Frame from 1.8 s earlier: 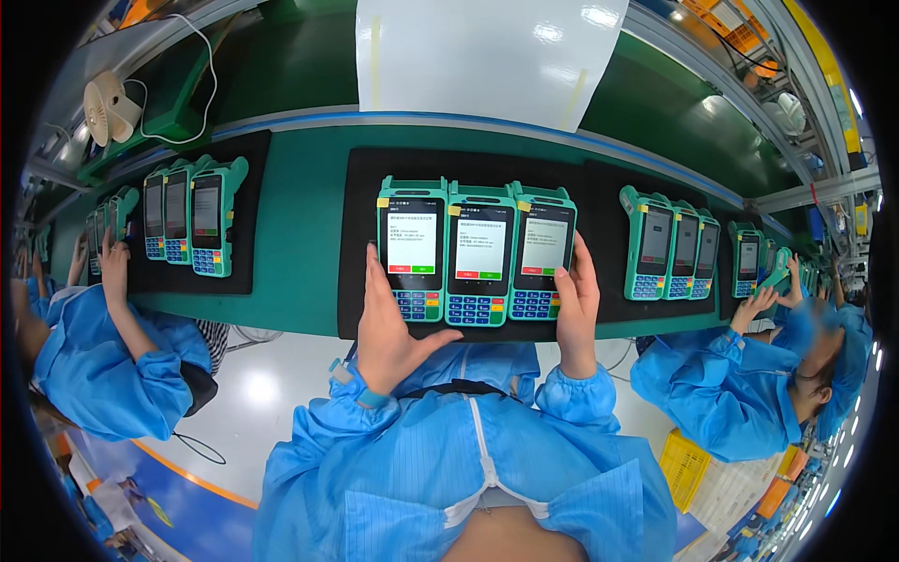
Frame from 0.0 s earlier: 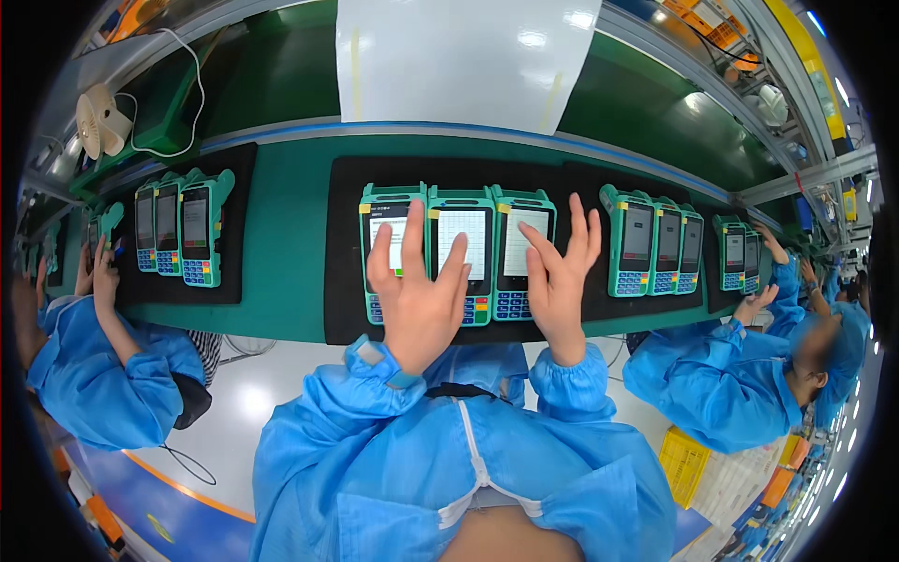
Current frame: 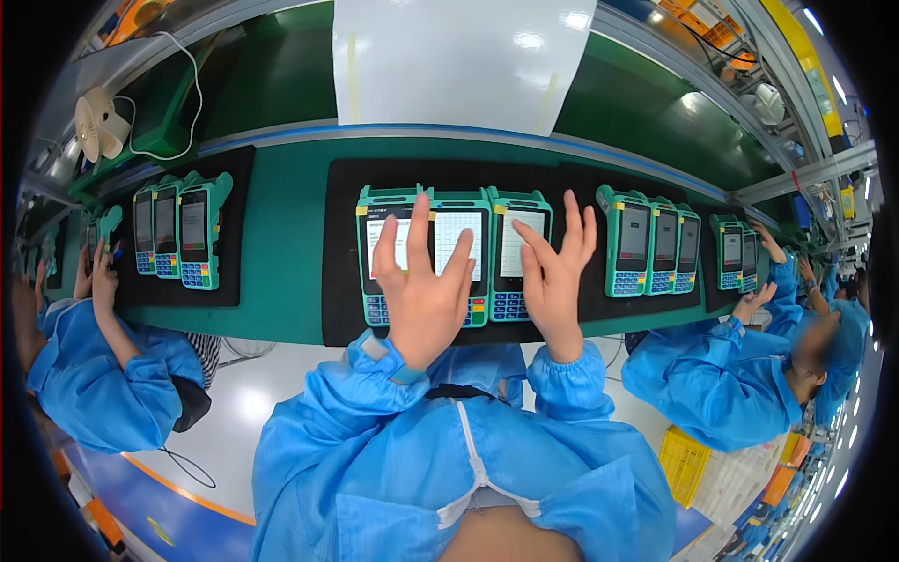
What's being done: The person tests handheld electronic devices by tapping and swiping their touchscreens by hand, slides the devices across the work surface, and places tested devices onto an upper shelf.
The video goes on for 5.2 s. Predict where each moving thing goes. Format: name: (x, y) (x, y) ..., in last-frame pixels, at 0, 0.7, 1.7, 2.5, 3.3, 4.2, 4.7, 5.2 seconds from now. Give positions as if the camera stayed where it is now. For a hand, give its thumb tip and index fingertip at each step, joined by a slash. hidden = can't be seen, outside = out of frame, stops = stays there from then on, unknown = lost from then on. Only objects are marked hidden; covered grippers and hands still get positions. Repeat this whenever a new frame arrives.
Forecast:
left hand: (455, 266)/(463, 243) (428, 256)/(434, 233) (472, 303)/(477, 284) (455, 295)/(464, 274) (445, 267)/(454, 245) (438, 251)/(443, 228) (440, 290)/(448, 269) (414, 280)/(424, 259)
right hand: (526, 251)/(513, 230) (547, 254)/(537, 237) (511, 293)/(499, 272) (524, 279)/(510, 261) (534, 254)/(519, 237) (538, 247)/(526, 229) (543, 276)/(532, 258) (537, 272)/(528, 251)

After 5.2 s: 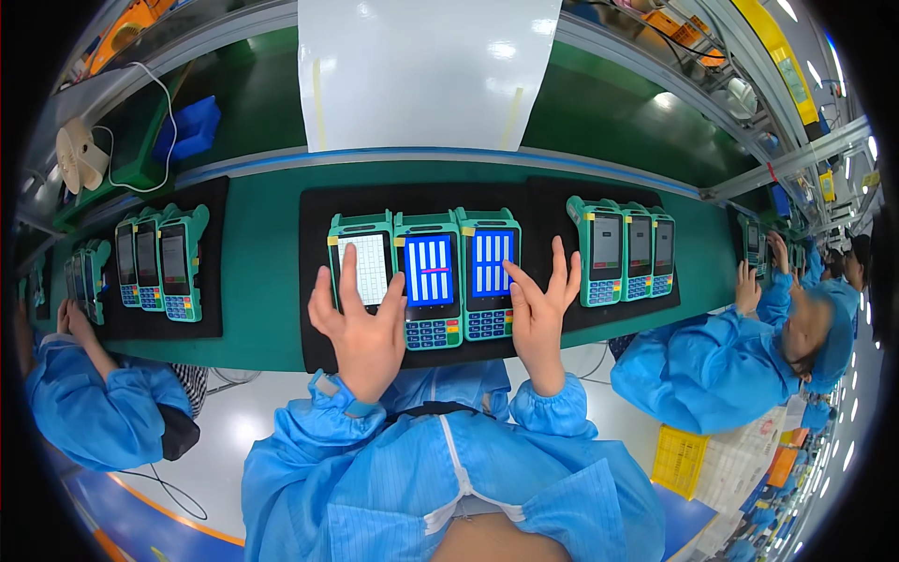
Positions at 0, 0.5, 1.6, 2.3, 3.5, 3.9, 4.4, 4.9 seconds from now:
left hand: (391, 304)/(399, 283) (306, 301)/(312, 299) (326, 299)/(324, 304) stops
right hand: (513, 288)/(502, 268) (370, 265)/(352, 249) (380, 312)/(356, 297) (395, 317)/(372, 302) (403, 291)/(381, 275) (422, 310)/(399, 291) (424, 322)/(401, 308) (392, 326)/(369, 311)

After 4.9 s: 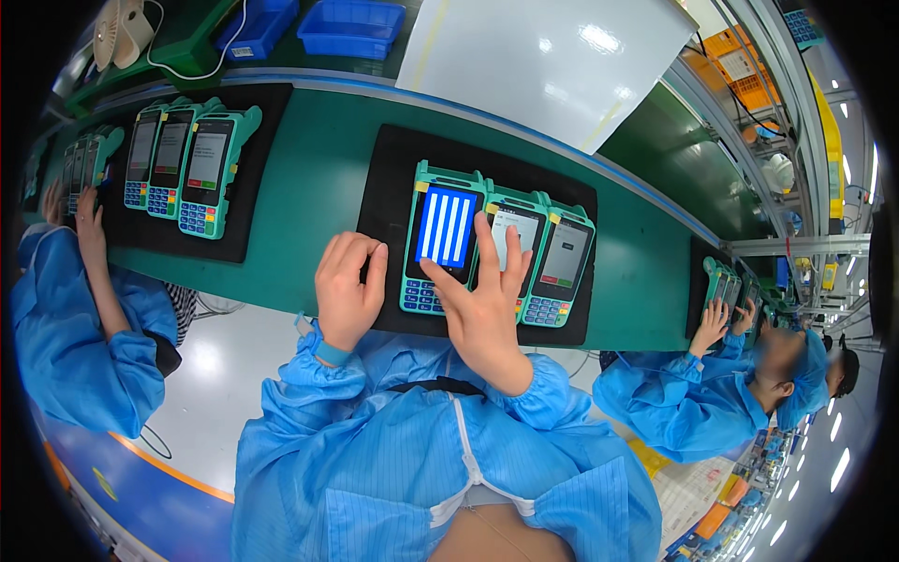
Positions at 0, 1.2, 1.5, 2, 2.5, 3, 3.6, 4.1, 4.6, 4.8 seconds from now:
green payment terminal: (442, 240) (442, 240) (442, 240) (626, 271) (642, 275) stops
green payment terminal: (510, 253) (510, 253) (510, 253) (657, 287) (668, 289) stops
green payment terminal: (560, 266) (560, 266) (560, 266) (676, 297) (688, 298) stops
black mat: (479, 240) (476, 241) (516, 250) (630, 272) (649, 275) stops
green payment terminal: (142, 156) (142, 156) (142, 156) (233, 193) (420, 219) (428, 221) (431, 228) stops
green payment terminal: (170, 159) (170, 159) (170, 159) (290, 188) (482, 238) (488, 241) stops
green payment terminal: (211, 169) (211, 169) (211, 169) (366, 187) (555, 269) (553, 256) stops
black mat: (188, 169) (189, 169) (187, 167) (303, 201) (463, 245) stops
left hand: (381, 248)/(377, 254) (234, 261)/(212, 242) (222, 255)/(222, 227) (394, 271)/(400, 255) (532, 356)/(547, 347) (395, 247)/(388, 213) (469, 301)/(481, 276) (467, 296)/(484, 277) (412, 281)/(421, 260) (433, 292)/(443, 270)
right hand: (445, 291)/(427, 270) (580, 264)/(584, 262) (617, 269)/(613, 264) (690, 284)/(696, 277) (571, 266)/(573, 240) (572, 255)/(570, 227) (541, 275)/(561, 223) (546, 273)/(563, 224) (552, 274)/(568, 229) (561, 296)/(573, 264)

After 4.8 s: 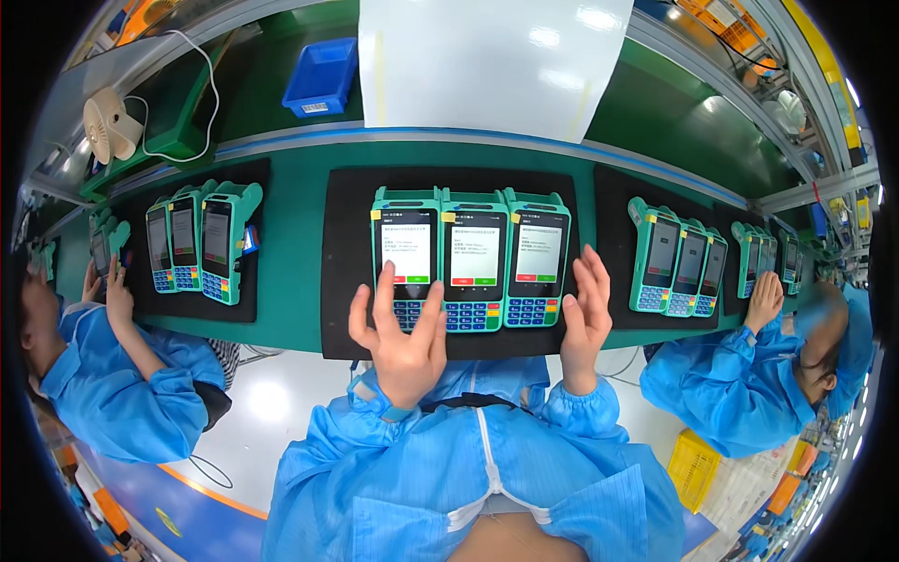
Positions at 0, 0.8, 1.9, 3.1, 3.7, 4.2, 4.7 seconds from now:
left hand: (431, 315)/(436, 293) (478, 319)/(488, 298) (411, 307)/(416, 286) (443, 305)/(452, 282) (478, 307)/(491, 289) (487, 253)/(494, 228) (466, 281)/(482, 255)
right hand: (566, 298)/(574, 263) (560, 306)/(554, 283) (544, 304)/(534, 282) (560, 303)/(548, 282) (525, 301)/(512, 281) (534, 246)/(520, 224) (542, 269)/(526, 249)

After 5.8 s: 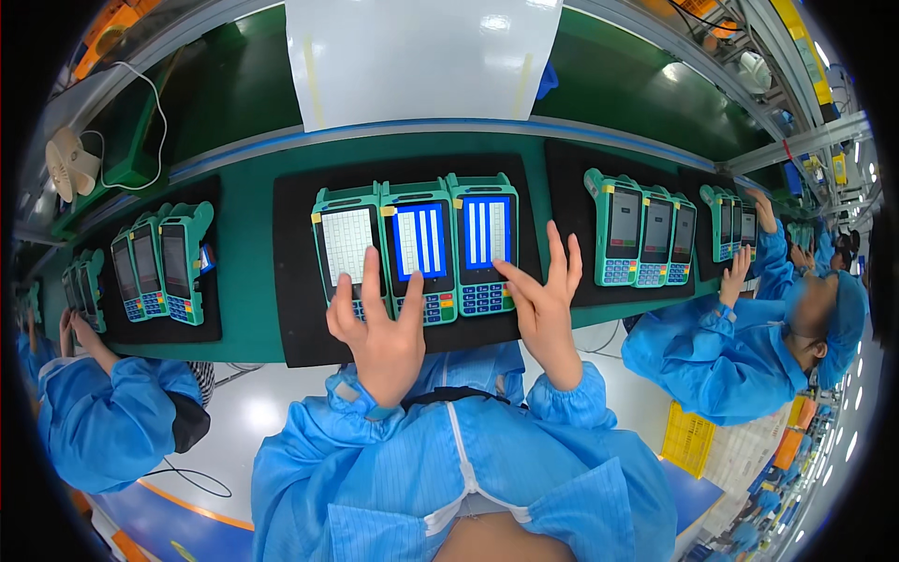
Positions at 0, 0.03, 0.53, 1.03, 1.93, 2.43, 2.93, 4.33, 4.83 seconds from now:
left hand: (407, 301)/(415, 280) (407, 298)/(414, 277) (400, 290)/(408, 266) (434, 274)/(445, 251) (292, 290)/(294, 303) (306, 288)/(305, 288) stops
right hand: (511, 280)/(494, 264) (512, 277)/(494, 260) (514, 272)/(496, 255) (489, 263)/(473, 241) (431, 235)/(410, 218) (377, 236)/(353, 220) (424, 294)/(394, 275) (388, 277)/(357, 262) (404, 299)/(370, 282)

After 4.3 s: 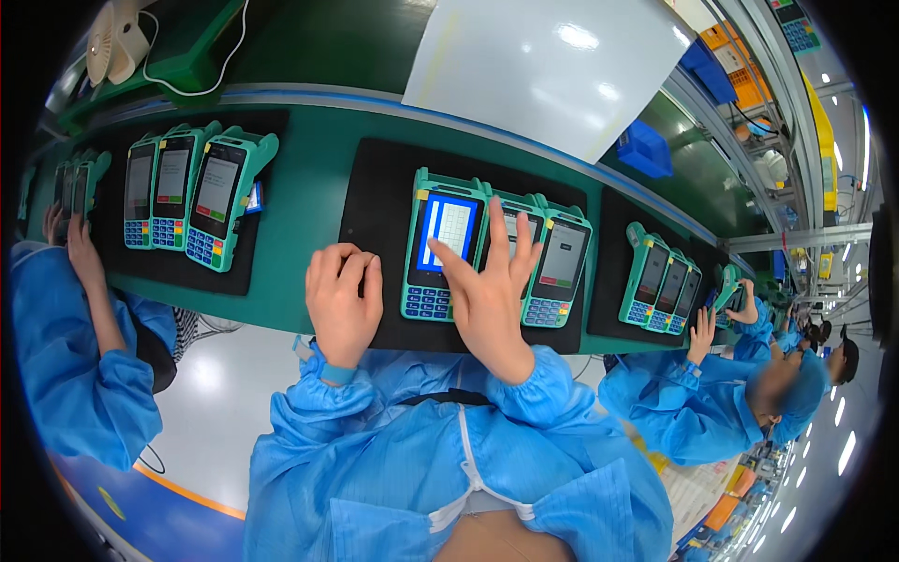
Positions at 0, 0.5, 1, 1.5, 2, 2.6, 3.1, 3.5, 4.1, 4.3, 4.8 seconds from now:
green payment terminal: (510, 256) (510, 256) (510, 256) (510, 256) (510, 256) (510, 256) (507, 242) (513, 216) (525, 202) (611, 192) hidden
left hand: (370, 263)/(367, 261) (369, 263)/(367, 262) (369, 262)/(367, 260) (370, 262)/(367, 261) (370, 262)/(368, 261) (374, 265)/(371, 262) (378, 267)/(376, 266) (377, 265)/(376, 267) (375, 262)/(373, 265) (376, 261)/(373, 264) (325, 284)/(313, 274)
right hand: (455, 270)/(432, 248) (462, 295)/(438, 271) (478, 248)/(459, 225) (479, 278)/(461, 256) (468, 276)/(448, 253) (532, 323)/(523, 301) (531, 339)/(501, 311) (559, 265)/(501, 249) (563, 219)/(519, 199) (653, 247)/(611, 215) unknown

